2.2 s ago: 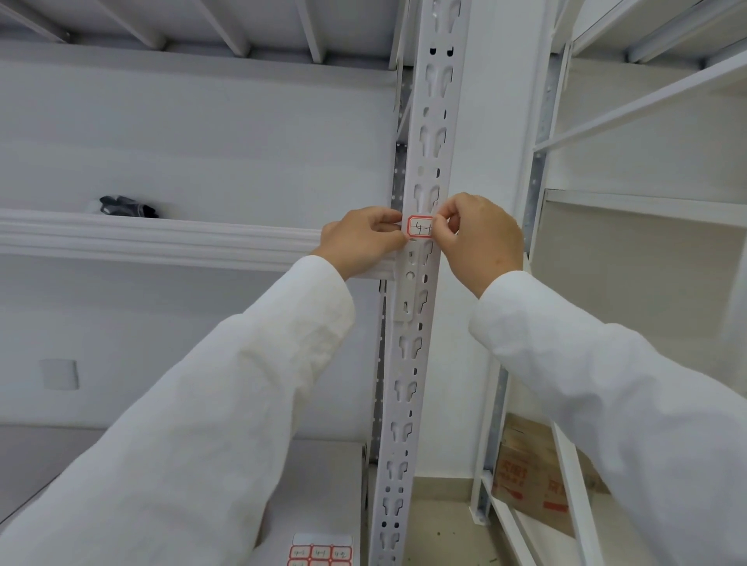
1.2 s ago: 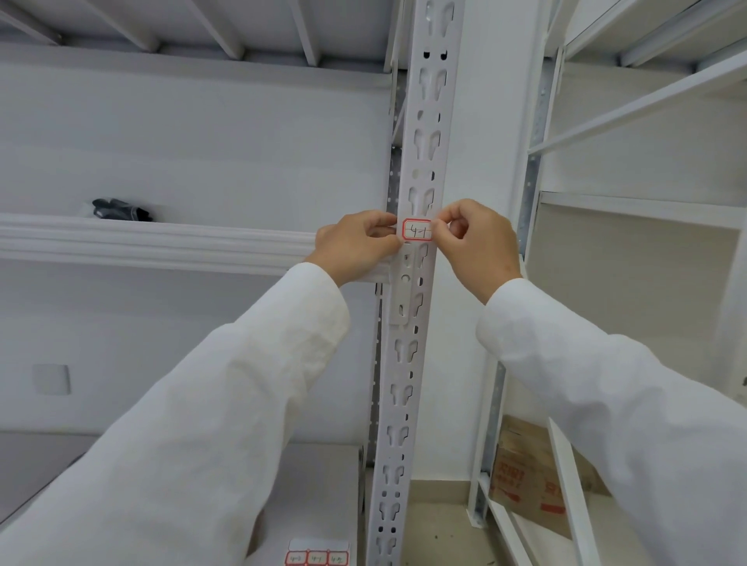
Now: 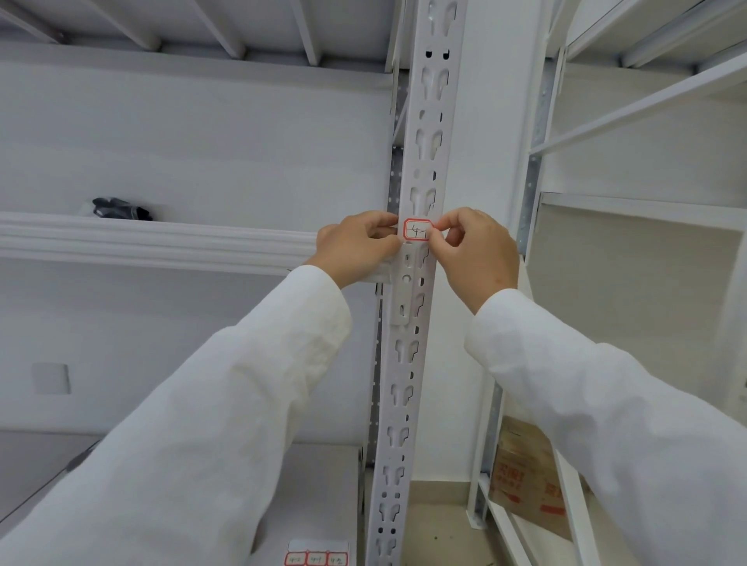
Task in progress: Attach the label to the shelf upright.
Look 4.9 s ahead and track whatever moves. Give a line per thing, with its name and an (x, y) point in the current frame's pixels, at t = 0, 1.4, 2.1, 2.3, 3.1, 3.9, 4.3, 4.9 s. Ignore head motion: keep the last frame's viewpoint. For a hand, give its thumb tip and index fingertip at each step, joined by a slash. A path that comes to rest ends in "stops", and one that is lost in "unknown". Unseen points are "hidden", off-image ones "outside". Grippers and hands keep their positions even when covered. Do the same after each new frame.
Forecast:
left hand: (399, 232)/(403, 219) (414, 220)/(400, 221) (421, 223)/(399, 220) (424, 224)/(399, 221) (423, 226)/(402, 223) stops
right hand: (434, 225)/(435, 232) (439, 233)/(439, 237) (425, 235)/(423, 242) (432, 235)/(431, 238) (439, 220)/(447, 221) (427, 212)/(429, 218) (439, 220)/(431, 214) (420, 217)/(424, 223)

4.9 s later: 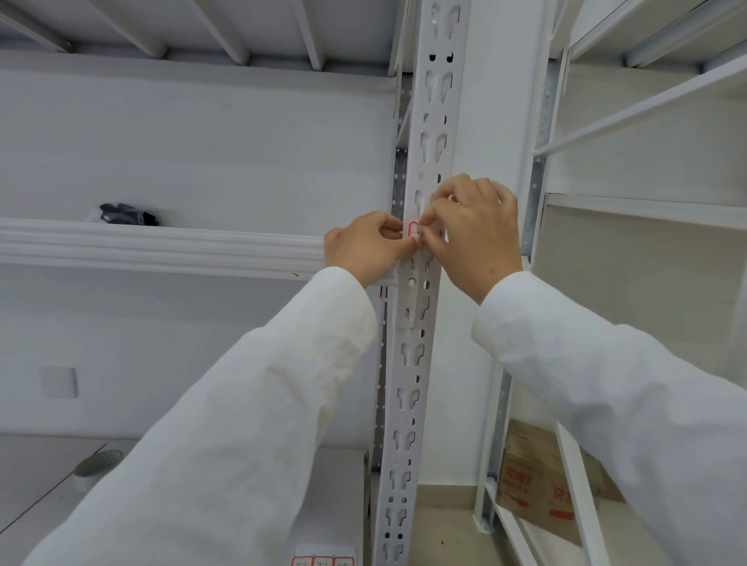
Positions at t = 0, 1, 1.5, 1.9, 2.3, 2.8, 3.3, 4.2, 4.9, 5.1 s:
left hand: (423, 229)/(406, 226) (421, 230)/(407, 224) (418, 230)/(405, 224) (421, 233)/(407, 227) (421, 234)/(409, 228) (424, 238)/(407, 226) (418, 247)/(412, 226) (411, 250)/(409, 226) (412, 245)/(410, 225) (417, 242)/(411, 225)
right hand: (425, 220)/(429, 226) (419, 212)/(422, 220) (422, 214)/(427, 222) (424, 217)/(424, 215) (414, 222)/(421, 231) (421, 228)/(422, 230) (415, 230)/(419, 232) (410, 236)/(435, 232) (428, 231)/(433, 237) (416, 247)/(432, 233)

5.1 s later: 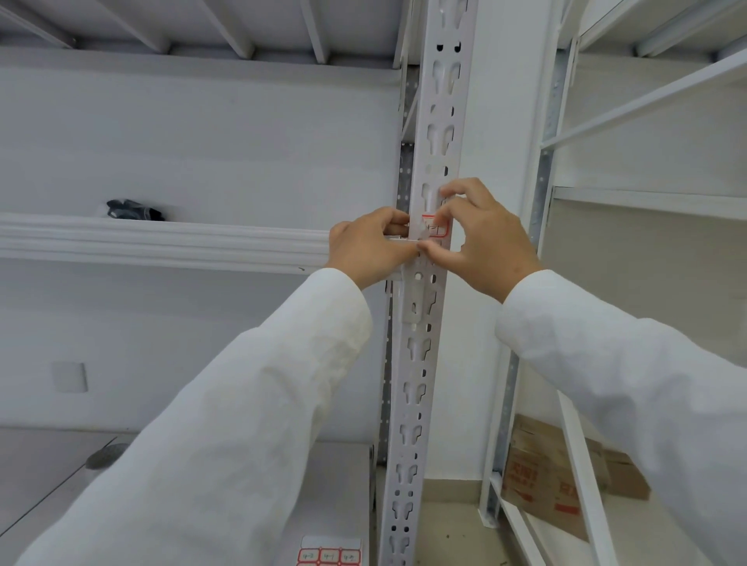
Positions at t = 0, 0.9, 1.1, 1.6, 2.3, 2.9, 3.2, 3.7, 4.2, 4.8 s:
right hand: (422, 241)/(438, 227) (437, 228)/(443, 234) (429, 236)/(441, 233) (436, 230)/(442, 233) (432, 234)/(440, 234) (439, 228)/(446, 239) (434, 235)/(440, 235) (441, 230)/(447, 235) (436, 237)/(444, 225) (449, 212)/(454, 226)

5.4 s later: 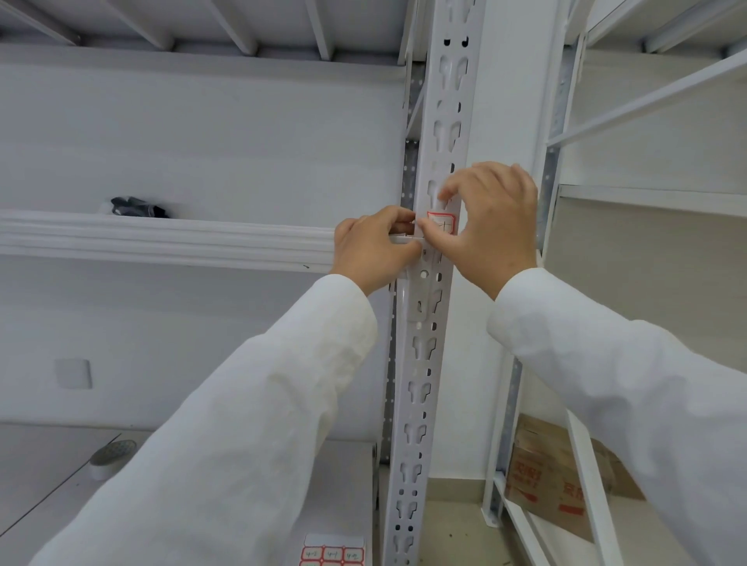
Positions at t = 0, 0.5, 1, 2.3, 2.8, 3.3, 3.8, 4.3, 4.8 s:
right hand: (424, 214)/(448, 200) (446, 214)/(452, 222) (462, 214)/(447, 206) (452, 215)/(448, 211) (452, 215)/(447, 218) (459, 214)/(456, 218) (452, 218)/(449, 224) (446, 227)/(448, 233) (443, 223)/(445, 226)

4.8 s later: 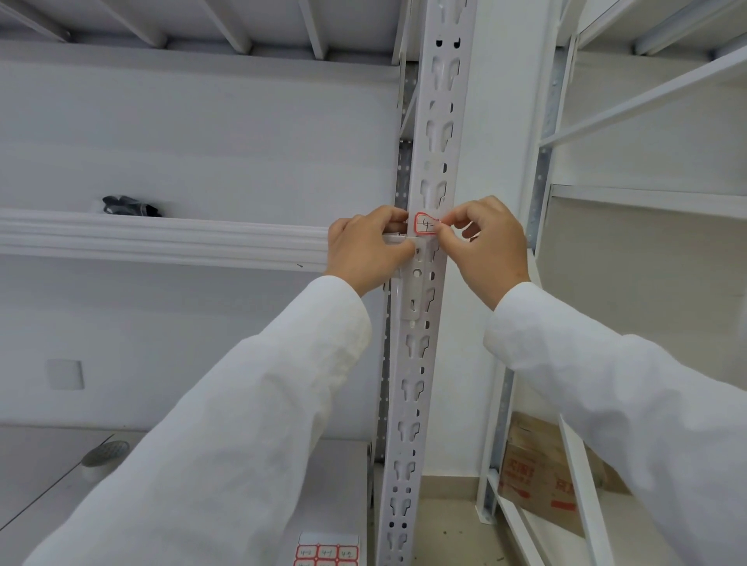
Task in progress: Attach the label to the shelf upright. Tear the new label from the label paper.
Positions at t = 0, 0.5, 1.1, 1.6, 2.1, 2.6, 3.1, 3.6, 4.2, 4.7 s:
small red-bordered label: (427, 224) (428, 245) (265, 396) (209, 472) (211, 484) hidden hidden hidden hidden hidden
sheet of red-bordered labels: (327, 552) (327, 552) (327, 552) (327, 552) (327, 552) (327, 552) (321, 565) (321, 561) (285, 497) (312, 478)
left hand: (411, 234)/(412, 215) (412, 234)/(410, 213) (240, 433)/(245, 426) (174, 482)/(182, 476) (166, 494)/(178, 489) (177, 491)/(190, 484) (202, 477)/(212, 473) (225, 470)/(235, 465) (268, 486)/(262, 447) (304, 455)/(302, 418)
right hand: (436, 222)/(438, 226) (436, 258)/(436, 262) (282, 393)/(276, 394) (216, 472)/(214, 470) (207, 478)/(211, 482) (222, 475)/(215, 475) (307, 559)/(329, 514) outside/(339, 531) (294, 491)/(298, 484) (304, 452)/(308, 460)

